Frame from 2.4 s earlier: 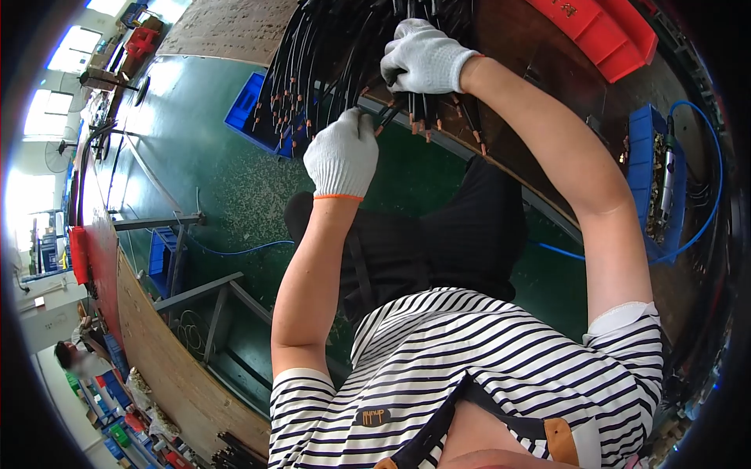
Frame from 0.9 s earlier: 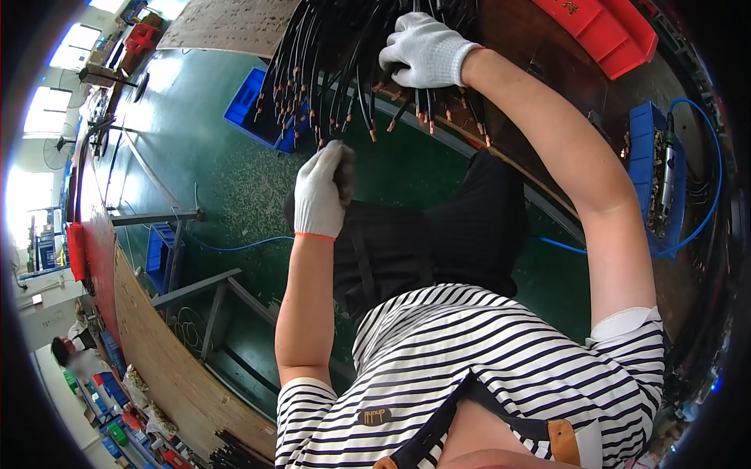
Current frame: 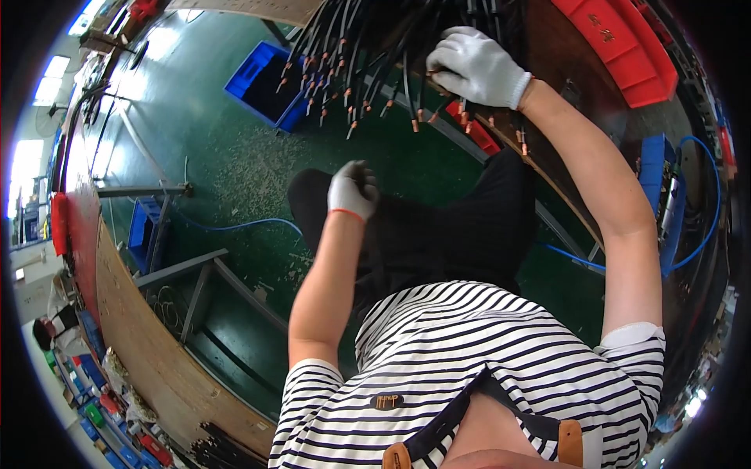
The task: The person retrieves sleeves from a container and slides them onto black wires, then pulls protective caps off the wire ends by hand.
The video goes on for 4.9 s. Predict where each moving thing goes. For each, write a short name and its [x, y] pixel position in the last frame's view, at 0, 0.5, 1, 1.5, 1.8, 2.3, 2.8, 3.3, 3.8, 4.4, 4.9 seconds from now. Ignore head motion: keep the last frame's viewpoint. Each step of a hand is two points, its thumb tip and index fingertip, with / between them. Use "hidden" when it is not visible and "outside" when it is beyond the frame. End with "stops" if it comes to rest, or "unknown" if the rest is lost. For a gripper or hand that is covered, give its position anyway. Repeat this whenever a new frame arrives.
bundle of black wires with copper ends: [405, 41] [417, 46] [417, 42] [404, 44] [395, 43] [384, 41] [393, 50] stops
left hand: [355, 161]/[360, 162] [286, 87]/[286, 81] [404, 107]/[415, 113] [421, 118]/[432, 135] [371, 140]/[366, 129] [390, 114]/[407, 126] [398, 121]/[407, 145] [376, 128]/[392, 142] [346, 169]/[358, 170] [364, 151]/[375, 163] [369, 137]/[382, 153]
right hand: [440, 77]/[438, 68] [436, 79]/[433, 73] [437, 78]/[436, 70] [417, 93]/[417, 82] [414, 91]/[416, 74] [393, 69]/[387, 50] [402, 84]/[392, 65] [400, 85]/[394, 69] stops

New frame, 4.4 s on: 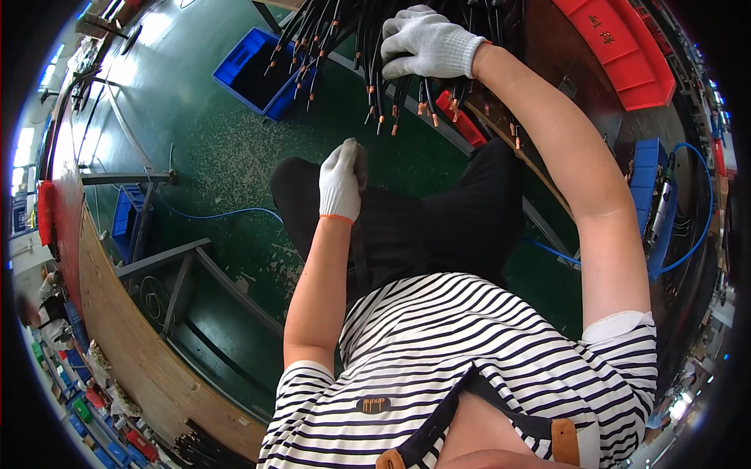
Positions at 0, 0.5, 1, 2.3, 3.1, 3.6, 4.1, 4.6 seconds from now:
bundle of black wires with copper ends: [390, 38] [389, 37] [389, 35] [388, 46] [376, 45] [390, 38] [417, 3] [410, 8]
left hand: [350, 138]/[362, 151] [357, 124]/[370, 140] [343, 106]/[358, 109] [359, 102]/[379, 116] [274, 106]/[282, 104] [347, 93]/[345, 89] [360, 60]/[372, 67] [353, 91]/[366, 96]
right hand: [388, 74]/[389, 57] [390, 75]/[389, 56] [394, 66]/[365, 52] [389, 73]/[374, 65] [388, 69]/[373, 60] [380, 51]/[377, 41] [376, 56]/[359, 50] [376, 60]/[362, 47]

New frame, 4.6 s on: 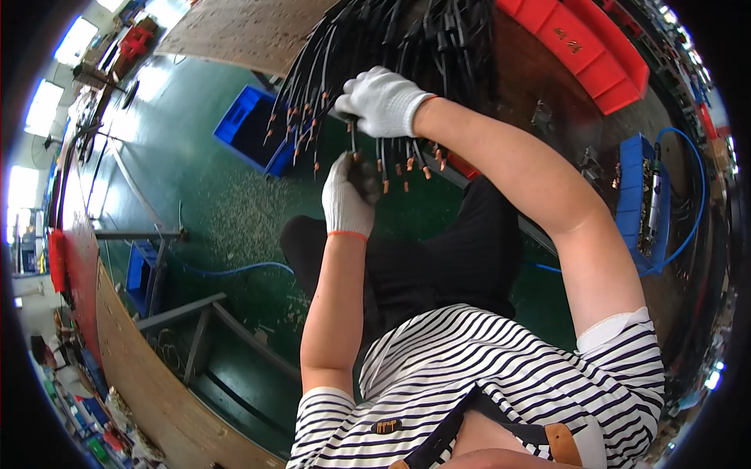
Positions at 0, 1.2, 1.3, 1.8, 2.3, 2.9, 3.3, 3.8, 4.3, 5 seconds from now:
bundle of black wires with copper ends: [385, 64] [362, 74] [365, 72] [375, 80] [381, 88] [378, 85] [381, 88] [371, 95] [371, 98] [373, 85]
left hand: [346, 153]/[357, 156] [332, 130]/[314, 137] [327, 129]/[314, 140] [322, 146]/[334, 165] [309, 183]/[324, 195] [344, 99]/[322, 111] [292, 128]/[303, 146] [299, 174]/[319, 180] [336, 165]/[355, 173] [291, 172]/[295, 172]
right hand: [362, 121]/[348, 109] [341, 102]/[321, 92] [340, 103]/[321, 93] [346, 106]/[333, 97] [346, 100]/[332, 96] [339, 101]/[328, 93] [344, 107]/[332, 102] [352, 121]/[336, 117] [352, 129]/[336, 126] [360, 117]/[332, 116]

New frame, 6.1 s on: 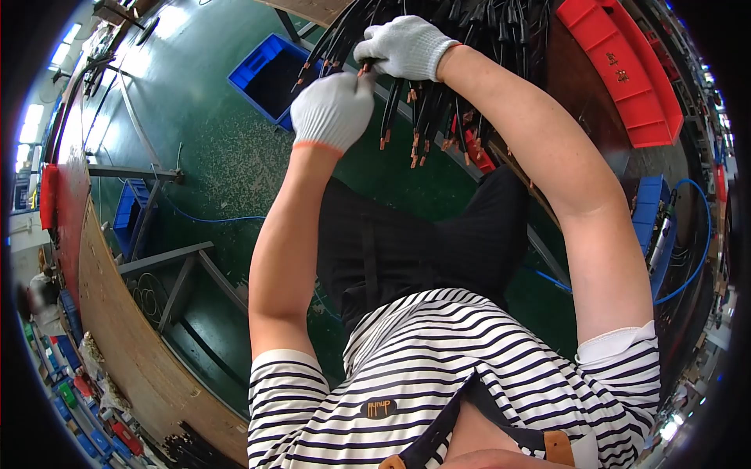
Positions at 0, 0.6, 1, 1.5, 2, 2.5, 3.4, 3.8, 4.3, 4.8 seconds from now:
left hand: [368, 76]/[351, 97] [325, 101]/[360, 115] [351, 88]/[374, 105] [327, 138]/[340, 141] [354, 114]/[368, 135] [320, 83]/[336, 90] [347, 61]/[361, 83] [344, 64]/[360, 82] [320, 114]/[333, 117] [343, 94]/[357, 109]
right hand: [373, 65]/[363, 56] [371, 68]/[358, 58] [373, 68]/[362, 58] [370, 66]/[359, 60] [378, 67]/[359, 57] [378, 64]/[357, 54] [366, 61]/[344, 48] [362, 54]/[344, 48] [356, 54]/[344, 46] [356, 58]/[345, 52]

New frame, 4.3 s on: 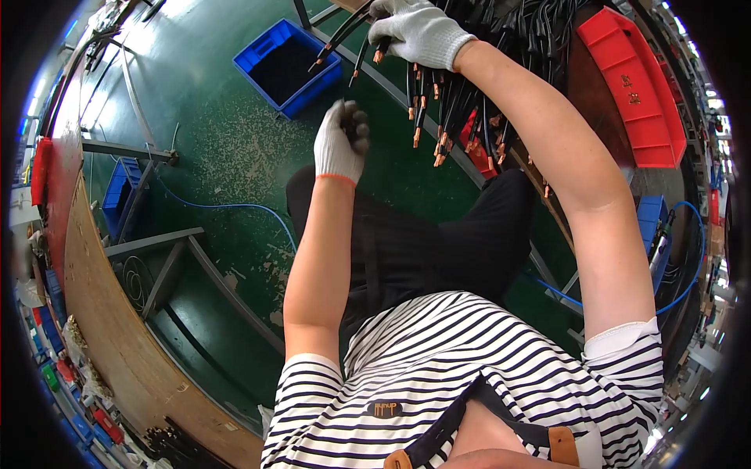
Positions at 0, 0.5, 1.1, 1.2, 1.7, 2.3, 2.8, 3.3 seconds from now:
bundle of black wires with copper ends: [458, 53] [458, 48] [461, 45] [463, 43] [461, 41] [467, 45] [467, 51] [471, 45]
left hand: [339, 102]/[352, 106] [368, 83]/[381, 100] [292, 63]/[315, 71] [307, 49]/[326, 64] [365, 60]/[381, 83] [368, 63]/[385, 86] [398, 169]/[408, 182] [308, 116]/[325, 120]

